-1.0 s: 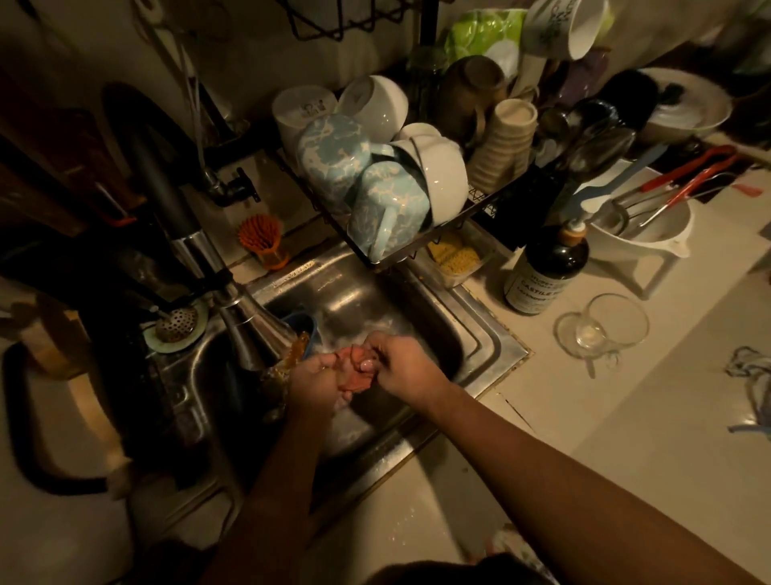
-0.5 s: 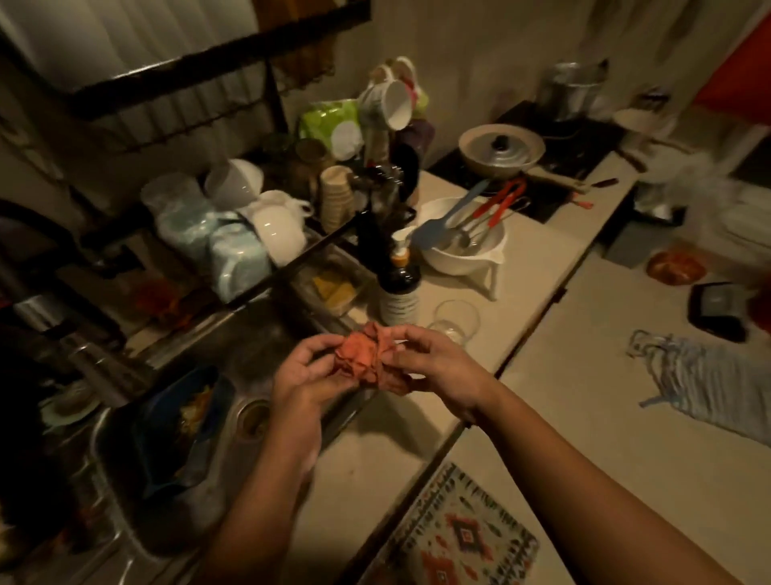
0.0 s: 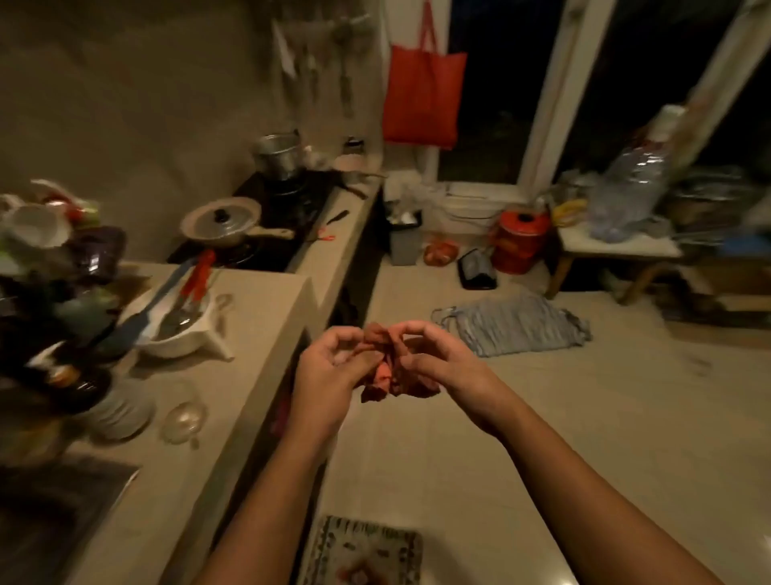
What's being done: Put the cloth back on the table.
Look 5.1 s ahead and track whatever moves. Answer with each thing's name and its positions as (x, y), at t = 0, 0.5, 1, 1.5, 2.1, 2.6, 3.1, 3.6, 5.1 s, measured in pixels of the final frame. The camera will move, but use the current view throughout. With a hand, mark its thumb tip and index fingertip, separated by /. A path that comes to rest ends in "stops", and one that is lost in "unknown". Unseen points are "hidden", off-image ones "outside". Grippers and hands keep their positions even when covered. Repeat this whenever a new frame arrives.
orange-red cloth: (390, 365) (702, 332) outside outside outside outside outside outside outside
left hand: (376, 355)/(373, 339) (696, 303)/(693, 288) outside outside outside outside outside outside outside
right hand: (401, 362)/(389, 336) (730, 314)/(710, 295) outside outside outside outside outside outside outside

